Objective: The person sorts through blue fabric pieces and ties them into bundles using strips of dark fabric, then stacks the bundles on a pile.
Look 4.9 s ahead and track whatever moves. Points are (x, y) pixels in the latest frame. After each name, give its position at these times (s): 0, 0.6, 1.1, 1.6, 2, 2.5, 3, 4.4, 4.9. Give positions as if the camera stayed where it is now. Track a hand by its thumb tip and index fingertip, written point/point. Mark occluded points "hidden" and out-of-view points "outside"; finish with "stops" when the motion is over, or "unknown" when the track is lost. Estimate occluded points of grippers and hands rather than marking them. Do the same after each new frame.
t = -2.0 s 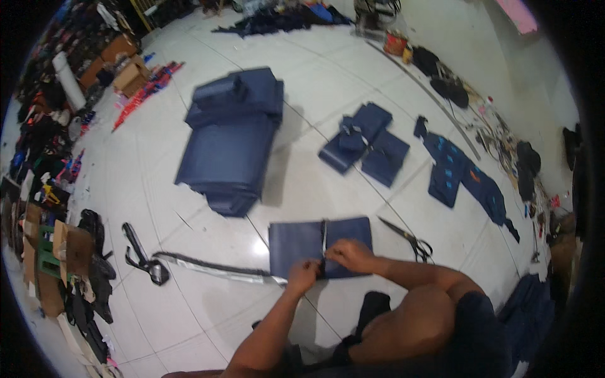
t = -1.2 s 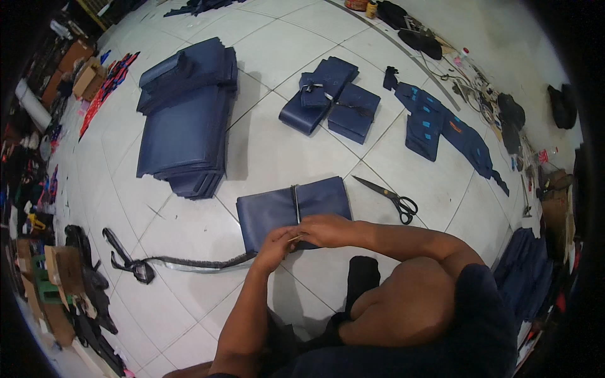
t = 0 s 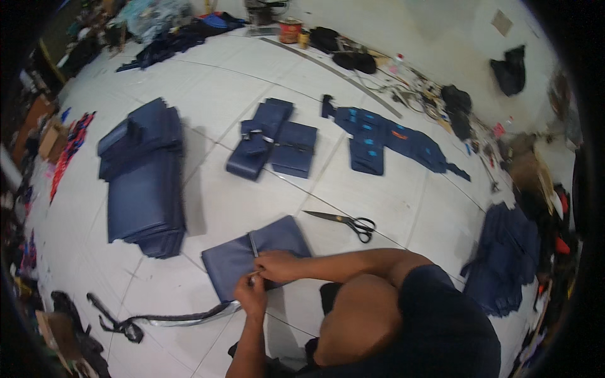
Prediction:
black tailor scissors: (343, 220) (343, 220) (343, 220) (346, 219) (345, 222) (326, 251) (285, 266) (366, 228) (366, 228)
long black and silver fabric strip: (161, 319) (156, 320) (158, 320) (162, 313) (193, 292) (182, 282) (160, 278) (135, 321) (135, 321)
thin yellow marking pen: (253, 273) (271, 275) (277, 270) hidden hidden hidden hidden (308, 209) (334, 261)
left hand: (259, 274)/(257, 274) (261, 268)/(263, 267) (260, 271)/(259, 273) (233, 286)/(227, 281) (193, 298)/(187, 299) (180, 283)/(177, 286) (156, 280)/(155, 283) (101, 212)/(107, 213) (105, 147)/(103, 146)
right hand: (262, 272)/(261, 268) (273, 268)/(271, 265) (282, 267)/(279, 260) (364, 219)/(362, 214) (371, 242)/(371, 228) (345, 279)/(354, 256) (316, 283)/(322, 264) (302, 209)/(302, 209) (323, 265)/(331, 256)

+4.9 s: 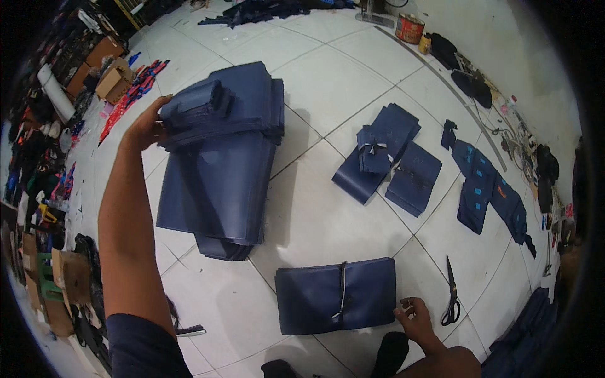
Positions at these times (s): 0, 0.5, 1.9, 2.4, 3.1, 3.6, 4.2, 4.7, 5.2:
small stack of blue fabric pieces: (194, 103) (198, 101) (343, 298) (345, 304) (350, 298) (357, 297) (358, 302) (358, 302) (353, 306)
thin yellow marking pen: (406, 310) (421, 295) (379, 276) (382, 278) hidden hidden hidden hidden hidden
left hand: (169, 111)/(167, 107) (179, 102)/(172, 115) (329, 302)/(327, 284) (330, 308)/(332, 288) (334, 298)/(326, 286) (339, 299)/(326, 287) (328, 309)/(335, 283) (334, 303)/(340, 292) (334, 313)/(336, 287)
right hand: (395, 312)/(404, 303) (413, 298)/(418, 291) (392, 284)/(372, 277) (404, 273)/(367, 279) (368, 301)/(381, 272) (395, 280)/(393, 282) (398, 284)/(386, 285) (394, 286)/(385, 291) (399, 284)/(382, 287)

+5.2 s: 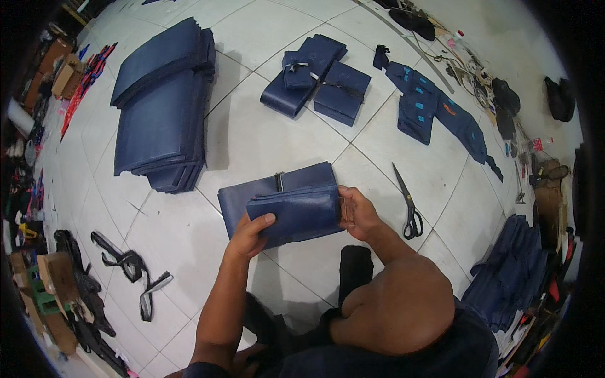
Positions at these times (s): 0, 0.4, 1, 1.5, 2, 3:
small stack of blue fabric pieces: (295, 212) (296, 208) (296, 207) (300, 210) (306, 206) (305, 204)
left hand: (274, 217)/(277, 196) (281, 217)/(270, 191) (290, 227)/(266, 193) (292, 232)/(276, 183) (302, 227)/(299, 187) (309, 225)/(297, 183)
right hand: (340, 186)/(325, 192) (329, 219)/(325, 187) (315, 224)/(320, 183) (315, 224)/(318, 190) (332, 225)/(340, 185) (317, 226)/(326, 207)

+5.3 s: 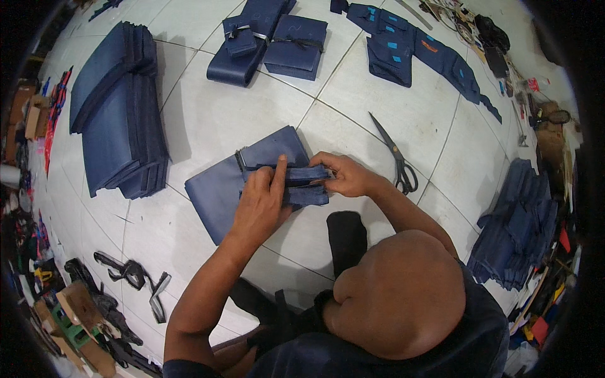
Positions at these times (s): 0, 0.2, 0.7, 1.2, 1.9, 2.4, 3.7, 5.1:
long black and silver fabric strip: (135, 275) (135, 275) (135, 275) (135, 275) (135, 275) (135, 275) (178, 252) (173, 235)
small stack of blue fabric pieces: (293, 184) (295, 186) (285, 186) (285, 182) (128, 241) (139, 303) (254, 200) (273, 176)
thin yellow marking pen: hidden hidden hidden hidden hidden hidden (301, 239) (291, 195)
left hand: (285, 210)/(283, 160) (284, 205)/(286, 169) (281, 205)/(273, 164) (284, 202)/(273, 163) (133, 253)/(126, 229) (134, 314)/(136, 292) (258, 213)/(248, 187) (286, 192)/(283, 189)
right hand: (322, 185)/(310, 169) (327, 186)/(311, 165) (291, 212)/(288, 159) (289, 210)/(316, 141) (308, 147)/(323, 149) (180, 266)/(175, 258) (301, 227)/(297, 223) (293, 187)/(288, 183)

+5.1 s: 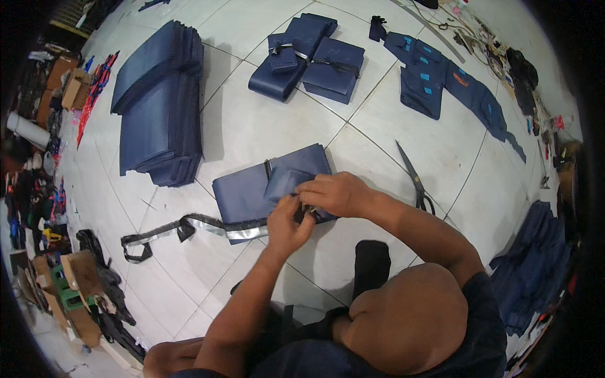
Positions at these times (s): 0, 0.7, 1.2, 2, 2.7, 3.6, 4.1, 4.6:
black tailor scissors: (416, 180) (416, 180) (416, 180) (416, 180) (416, 180) (413, 175) (422, 186) (389, 209)
long black and silver fabric strip: (192, 224) (185, 226) (184, 227) (201, 236) (202, 241) (198, 237) (190, 240) (189, 237)
small stack of blue fabric pieces: (295, 189) (297, 180) (299, 185) (308, 173) (304, 172) (308, 189) stops
left hand: (305, 205)/(303, 202) (299, 194)/(303, 197) (288, 198)/(282, 200) (301, 197)/(302, 194) (297, 197)/(294, 196) (289, 203)/(282, 204) (259, 196)/(256, 194) (258, 191)/(253, 188)
right hand: (312, 202)/(308, 197) (307, 204)/(310, 192) (319, 204)/(324, 200) (308, 196)/(298, 190) (307, 196)/(309, 192) (397, 197)/(406, 185) (417, 226)/(428, 214) (391, 236)/(402, 233)

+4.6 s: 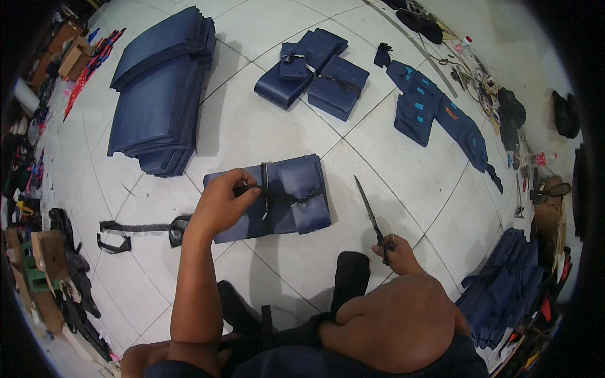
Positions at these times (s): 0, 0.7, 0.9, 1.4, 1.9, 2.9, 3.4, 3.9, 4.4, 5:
black tailor scissors: (374, 223) (343, 208) (384, 209) (397, 214) stops
long black and silver fabric strip: (178, 229) (161, 228) (166, 227) (187, 221) stops
small stack of blue fabric pieces: (305, 196) (305, 196) (305, 196) (309, 184) (305, 195) (306, 194) (308, 192) (306, 191) (307, 192) (314, 148)
thin yellow marking pen: hidden hidden hidden (410, 222) (332, 193) (343, 181) (339, 202) (335, 205) (334, 202) (336, 253)
left hand: (256, 191)/(250, 187) (231, 178)/(226, 176) (223, 176)/(204, 164) (313, 214)/(286, 175) (308, 215)/(286, 184) (309, 214)/(286, 183) (307, 216)/(285, 185) (307, 215)/(287, 184) (308, 217)/(285, 183) (308, 176)/(279, 143)
right hand: (372, 249)/(382, 248) (357, 244)/(373, 227) (381, 240)/(396, 232) (403, 227)/(407, 223) (325, 193)/(321, 188) (331, 186)/(333, 181) (328, 202)/(330, 196) (325, 203)/(327, 197) (327, 204)/(330, 197) (332, 254)/(333, 252)

